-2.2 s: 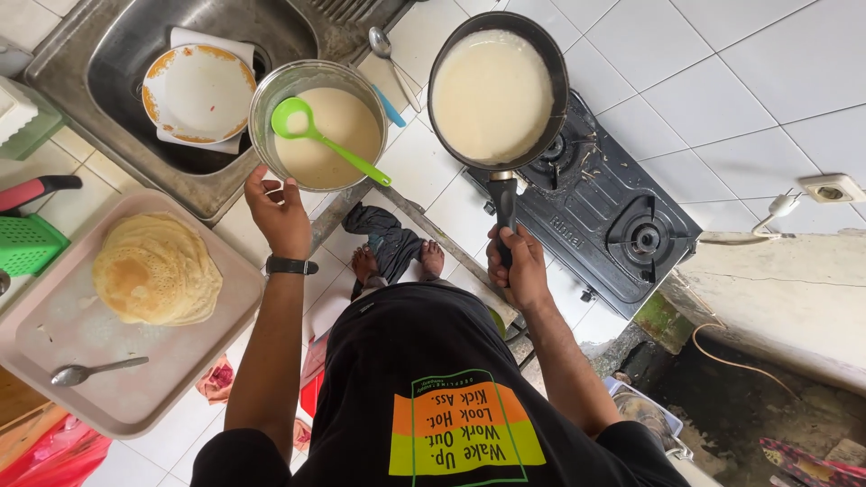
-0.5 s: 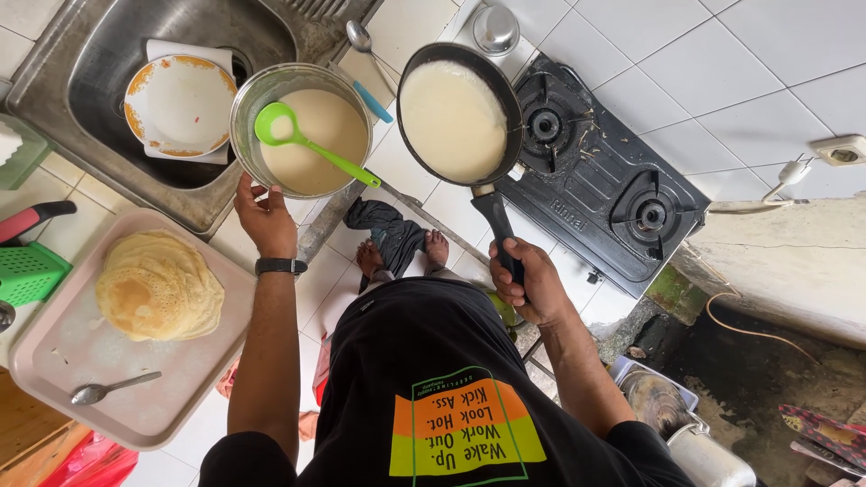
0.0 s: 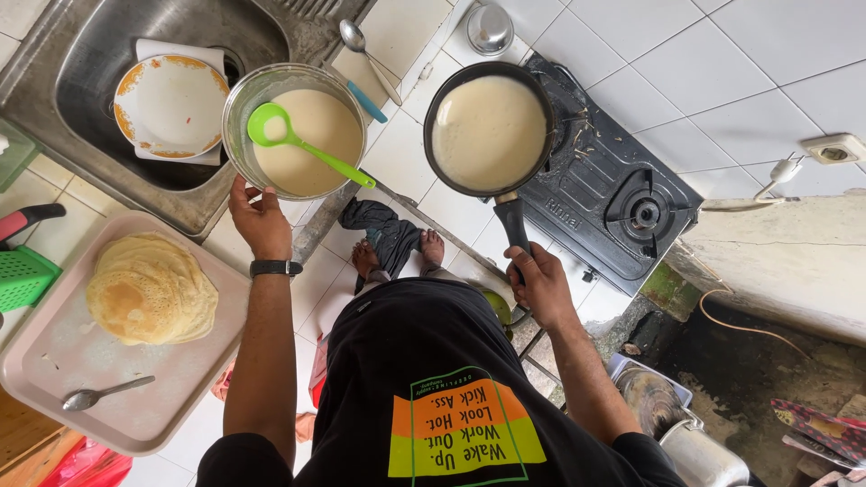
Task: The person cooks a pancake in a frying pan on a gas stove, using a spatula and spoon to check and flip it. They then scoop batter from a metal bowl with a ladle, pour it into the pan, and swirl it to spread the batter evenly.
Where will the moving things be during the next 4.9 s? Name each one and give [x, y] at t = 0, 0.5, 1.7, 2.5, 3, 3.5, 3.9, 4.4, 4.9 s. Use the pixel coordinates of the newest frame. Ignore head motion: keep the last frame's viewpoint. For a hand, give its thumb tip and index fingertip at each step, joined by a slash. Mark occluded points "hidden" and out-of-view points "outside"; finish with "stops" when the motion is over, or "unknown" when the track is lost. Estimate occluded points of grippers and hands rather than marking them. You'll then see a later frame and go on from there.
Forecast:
black frying pan: [489, 130] [505, 104] [516, 101] [504, 132] [518, 101] [496, 132] [517, 122] [528, 107] [550, 120]
right hand: [516, 249]/[506, 258] [524, 245]/[507, 253] [524, 247]/[507, 255] [525, 251]/[514, 260] [523, 244]/[506, 252] [530, 246]/[515, 258] [528, 250]/[518, 259] [524, 243]/[515, 252] [523, 214]/[525, 230]

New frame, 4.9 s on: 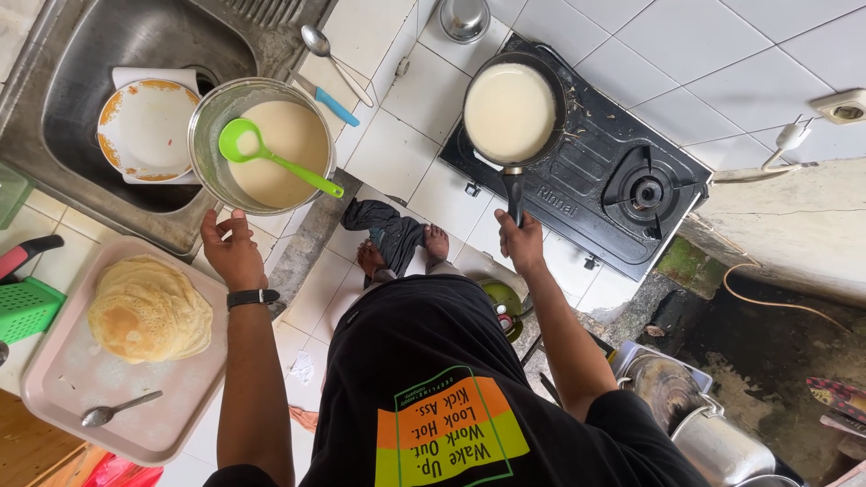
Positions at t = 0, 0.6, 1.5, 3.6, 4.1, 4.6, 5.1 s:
black frying pan: [513, 111] [533, 105] stops
left hand: [236, 212]/[212, 210] [249, 220]/[222, 221] [250, 216]/[224, 215] [283, 243]/[284, 240] [260, 242]/[263, 244] [206, 191]/[191, 183] [188, 169]/[179, 155]
right hand: [497, 211]/[501, 227] [515, 187]/[517, 200] [527, 185]/[519, 194] unknown

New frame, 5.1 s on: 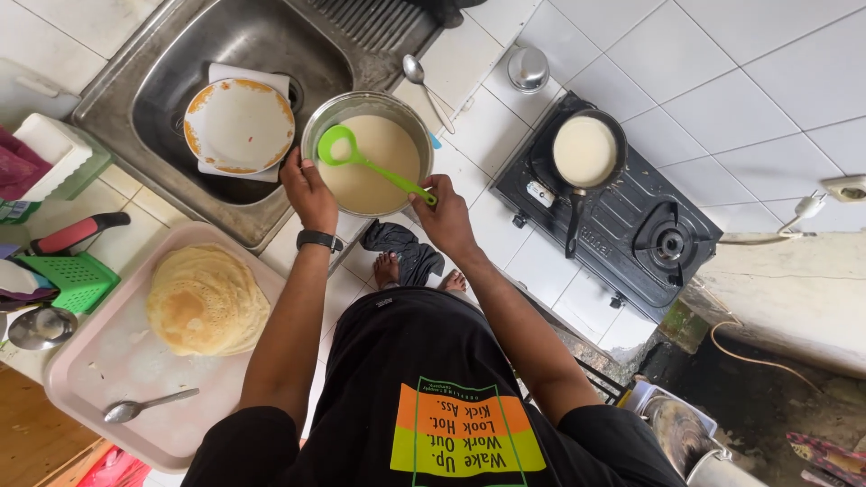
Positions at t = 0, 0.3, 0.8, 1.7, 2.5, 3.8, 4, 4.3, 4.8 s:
green plastic ladle: [365, 164] [363, 161] [389, 153] [406, 181] [373, 149] [382, 158] [385, 149] [398, 151] [394, 146]
left hand: [304, 161]/[295, 148] [308, 159]/[296, 149] [309, 155]/[301, 151] [312, 154]/[304, 154] [314, 155]/[304, 154] [310, 157]/[304, 154] [312, 154]/[297, 146] [352, 165]/[313, 132] [369, 211]/[322, 139]
right hand: [414, 195]/[425, 188] [388, 178]/[385, 172] [391, 182]/[390, 162] [426, 195]/[414, 181] [392, 194]/[384, 183] [415, 169]/[407, 162] [416, 181]/[408, 161] [419, 194]/[414, 172] [402, 181]/[401, 162]

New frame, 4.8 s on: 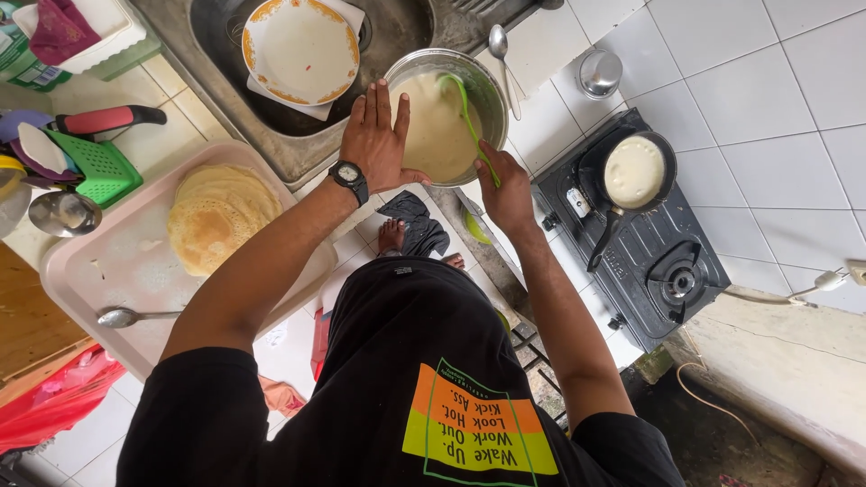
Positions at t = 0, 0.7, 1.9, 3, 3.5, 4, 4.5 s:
green plastic ladle: [468, 122] [441, 158] [453, 117] [439, 135] [471, 123] [427, 133] [448, 169]
left hand: [430, 183]/[405, 95] [427, 192]/[406, 97] [425, 192]/[402, 104] [425, 190]/[397, 101] [425, 176]/[382, 102] stops
right hand: [479, 162]/[482, 141] [476, 174]/[466, 163] [461, 170]/[461, 157] [482, 150]/[471, 144] [484, 159]/[483, 138] [444, 165]/[442, 147] [492, 169]/[482, 167]

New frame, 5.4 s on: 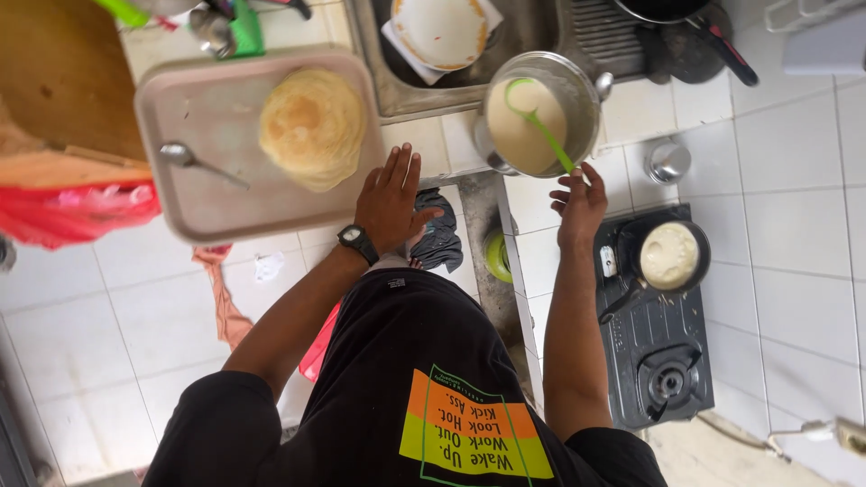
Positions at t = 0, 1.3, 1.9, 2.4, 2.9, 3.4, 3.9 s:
green plastic ladle: [540, 126] [528, 156] [528, 156] [528, 156] [528, 156] hidden hidden
left hand: [445, 212]/[419, 154] [137, 324]/[124, 320] outside outside outside outside [118, 341]/[122, 330]
right hand: [579, 171]/[584, 165] [239, 288]/[242, 291] [3, 319]/[17, 329] [22, 275]/[22, 270] [74, 305]/[79, 300] [128, 380]/[139, 377] [224, 378]/[232, 375]

